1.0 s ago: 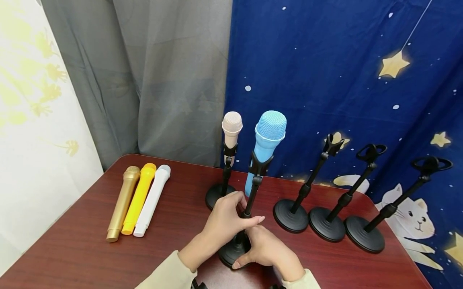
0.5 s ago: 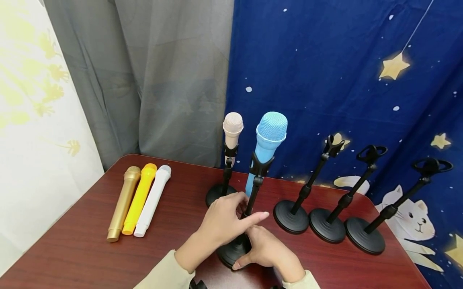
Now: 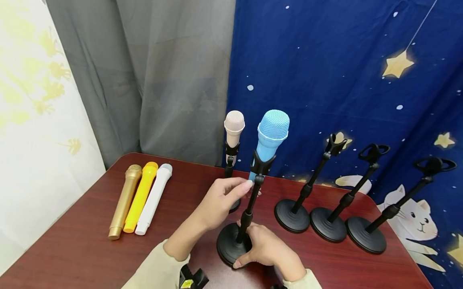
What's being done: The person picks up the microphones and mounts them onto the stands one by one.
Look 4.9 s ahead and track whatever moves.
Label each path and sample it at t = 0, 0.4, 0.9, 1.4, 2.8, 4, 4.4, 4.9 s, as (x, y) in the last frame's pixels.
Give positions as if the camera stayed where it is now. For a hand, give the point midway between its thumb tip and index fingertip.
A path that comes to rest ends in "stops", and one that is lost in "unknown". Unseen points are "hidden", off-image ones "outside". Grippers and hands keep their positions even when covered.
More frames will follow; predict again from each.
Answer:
blue microphone: (266, 151) (266, 151) (264, 162) (255, 183) stops
left hand: (250, 188) (260, 181) (261, 189) (253, 207) (250, 216) stops

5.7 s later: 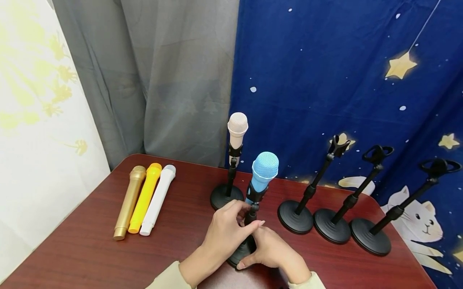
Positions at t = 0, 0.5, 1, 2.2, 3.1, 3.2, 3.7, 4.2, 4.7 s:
blue microphone: (258, 184) (258, 184) (258, 184) (258, 184) (258, 184) (262, 186) (268, 186) (273, 163) (276, 152)
black microphone stand: (250, 219) (250, 219) (250, 219) (250, 219) (249, 221) (252, 222) (258, 222) (265, 194) (267, 182)
left hand: (253, 218) (252, 219) (252, 219) (253, 218) (236, 254) (238, 256) (242, 261) (248, 229) (253, 212)
right hand: (234, 247) (234, 247) (234, 248) (234, 246) (235, 250) (237, 252) (245, 253) (252, 224) (256, 210)

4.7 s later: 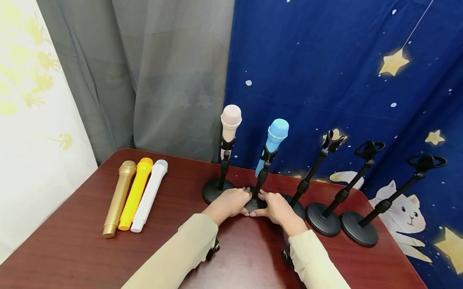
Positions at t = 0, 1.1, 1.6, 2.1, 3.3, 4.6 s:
white microphone: (150, 194) (150, 194) (150, 194) (151, 196) (157, 195) (216, 173)
black microphone stand: (303, 186) (303, 186) (303, 186) (303, 186) (303, 190) (283, 213)
left hand: (247, 207) (200, 197) (159, 190) (156, 189) (156, 189) (217, 172)
right hand: (249, 206) (295, 193) (310, 178) (310, 171) (296, 183) (271, 213)

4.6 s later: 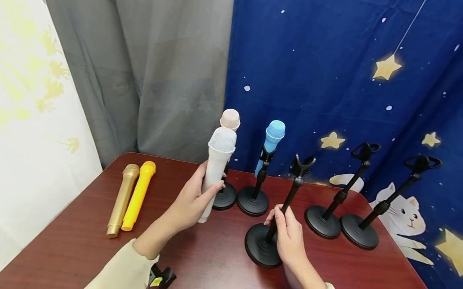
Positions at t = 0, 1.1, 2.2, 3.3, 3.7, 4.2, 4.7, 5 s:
white microphone: (215, 173) (249, 149) (253, 149) (253, 151) (255, 152) stops
black microphone stand: (281, 213) (247, 211) (243, 210) stops
left hand: (216, 172) (258, 149) (264, 154) (265, 160) (265, 161) (250, 157) (232, 187) (246, 211)
right hand: (269, 212) (235, 212) (230, 211) (230, 211) (230, 211) (228, 213) (223, 242) (226, 248)

